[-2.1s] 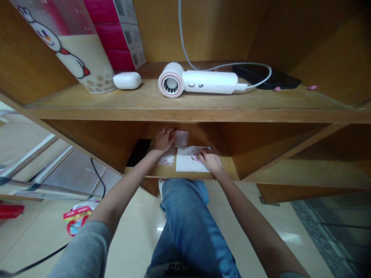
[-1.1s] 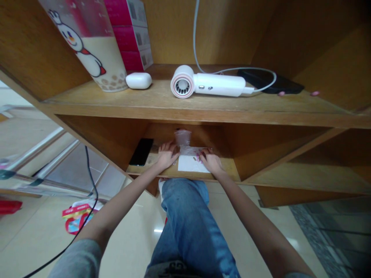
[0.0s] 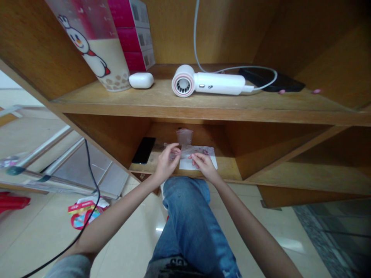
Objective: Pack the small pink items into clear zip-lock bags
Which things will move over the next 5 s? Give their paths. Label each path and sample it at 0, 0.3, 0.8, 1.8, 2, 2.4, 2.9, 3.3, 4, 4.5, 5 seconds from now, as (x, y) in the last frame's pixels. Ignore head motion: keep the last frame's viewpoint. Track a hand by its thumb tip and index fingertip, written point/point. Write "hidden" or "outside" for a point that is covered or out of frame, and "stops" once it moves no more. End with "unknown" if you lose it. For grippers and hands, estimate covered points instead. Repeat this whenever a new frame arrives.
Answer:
clear zip-lock bag: (185, 153) (189, 161) (194, 161) (199, 160) (197, 159) (196, 159) (193, 164) (196, 161) (193, 159) (193, 163) (187, 159)
left hand: (179, 155)/(179, 145) (192, 166)/(193, 158) (197, 159)/(194, 166) (194, 164)/(193, 169) (194, 161)/(193, 167) (197, 161)/(198, 167) (184, 165)/(184, 163) (183, 164)/(185, 162) (189, 161)/(188, 156) (187, 162)/(188, 157) (179, 159)/(179, 155)
right hand: (193, 155)/(189, 160) (195, 157)/(193, 161) (196, 162)/(195, 164) (208, 155)/(208, 158) (205, 157)/(203, 156) (196, 165)/(191, 162) (204, 158)/(197, 159) (210, 157)/(200, 156) (200, 158)/(193, 157) (198, 158)/(196, 164) (197, 157)/(197, 163)

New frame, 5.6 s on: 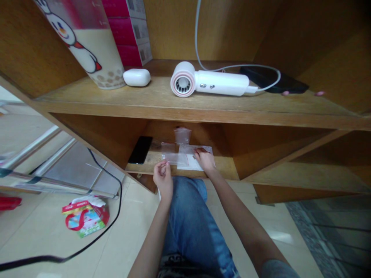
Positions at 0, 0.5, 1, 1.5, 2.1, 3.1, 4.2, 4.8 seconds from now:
clear zip-lock bag: (174, 158) (172, 159) (175, 162) (179, 146) (183, 138) stops
left hand: (168, 164)/(166, 163) (169, 166)/(165, 163) (170, 169)/(167, 169) (174, 151)/(173, 147) (195, 146)/(184, 136) (189, 149)/(184, 139) (175, 145)/(169, 138) (162, 151)/(159, 144)
right hand: (195, 151)/(196, 152) (195, 152)/(196, 152) (196, 152)/(196, 152) (202, 147)/(201, 149) (204, 146)/(202, 149) (205, 146)/(203, 149) (215, 143)/(210, 147) (212, 142)/(207, 148)

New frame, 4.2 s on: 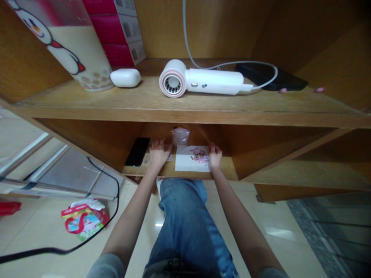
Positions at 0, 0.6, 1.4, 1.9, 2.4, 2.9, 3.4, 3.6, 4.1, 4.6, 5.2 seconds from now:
clear zip-lock bag: (168, 154) (161, 151) (182, 156) (186, 159) (190, 157) (186, 154) (186, 154) (182, 156) (181, 156) (181, 153) (184, 154)
left hand: (172, 146)/(166, 139) (159, 153)/(156, 146) (176, 149)/(180, 147) (188, 151)/(187, 158) (188, 152)/(189, 157) (178, 150)/(180, 153) (179, 154)/(178, 153) (176, 154)/(175, 153) (171, 153)/(171, 151) (174, 155)/(177, 152) (180, 151)/(179, 146)
right hand: (213, 144)/(208, 148) (210, 142)/(205, 148) (189, 154)/(186, 156) (187, 156)/(187, 159) (193, 152)/(194, 155) (195, 150)/(194, 151) (196, 150)/(196, 151) (195, 151)/(194, 152) (192, 149)/(186, 149) stops

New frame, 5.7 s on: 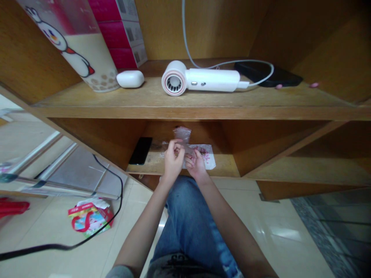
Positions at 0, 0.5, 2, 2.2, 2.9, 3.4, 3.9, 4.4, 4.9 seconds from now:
clear zip-lock bag: (188, 151) (181, 151) (178, 152) (178, 152) (178, 152) (178, 152) (178, 153) (178, 153) (177, 147)
left hand: (182, 147)/(183, 142) (185, 161)/(186, 154) (187, 165)/(185, 155) unknown
right hand: (193, 149)/(191, 152) (199, 144)/(199, 149) (192, 151)/(194, 151) (192, 152)/(193, 151) (191, 152)/(192, 152) (191, 152)/(192, 151) (191, 153)/(192, 150) (190, 150)/(191, 149) (184, 144)/(185, 144)

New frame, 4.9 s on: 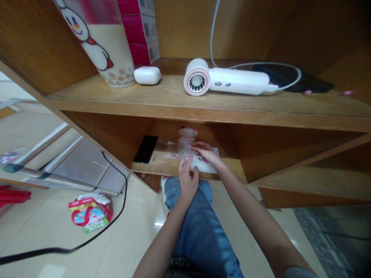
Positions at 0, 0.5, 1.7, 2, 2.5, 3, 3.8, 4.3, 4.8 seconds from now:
clear zip-lock bag: (185, 148) (188, 136) stops
clear zip-lock bag: (172, 150) (172, 150) (172, 150) (173, 151) (188, 153) (218, 162) (226, 152) (219, 153) (220, 154)
left hand: (195, 167)/(193, 156) (196, 166)/(195, 158) (177, 159)/(174, 153) (177, 158)/(170, 153) (183, 154)/(184, 151) (212, 159)/(213, 157) (214, 150)/(213, 154) (220, 152)/(218, 158) (222, 152)/(222, 158)
right hand: (192, 146)/(192, 146) (194, 134)/(196, 133) (227, 151)/(224, 151) (234, 152)/(228, 155) (236, 152)/(228, 157) (232, 154)/(227, 160) (225, 152)/(224, 153) (221, 155)/(217, 158) (224, 155)/(221, 156)

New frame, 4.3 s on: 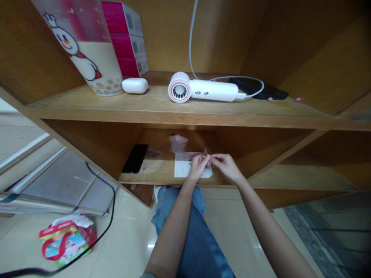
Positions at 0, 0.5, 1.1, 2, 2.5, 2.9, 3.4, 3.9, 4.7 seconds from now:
clear zip-lock bag: (207, 157) (208, 157) (207, 155) (202, 153) (206, 149) (207, 149) (207, 149) (202, 149) (198, 154)
left hand: (209, 156)/(207, 162) (210, 156)/(211, 161) (206, 160)/(208, 163) (207, 158)/(208, 162) (199, 151)/(199, 152) (198, 150)/(199, 151) (197, 150)/(200, 150) (202, 154)/(195, 146) (193, 154)/(195, 149)
right hand: (210, 159)/(207, 161) (212, 158)/(210, 160) (216, 152)/(215, 152) (207, 162)/(203, 156) (213, 150)/(208, 147) (214, 149)/(211, 148) (216, 148)/(210, 146) (207, 150)/(203, 150) (203, 150)/(203, 156)

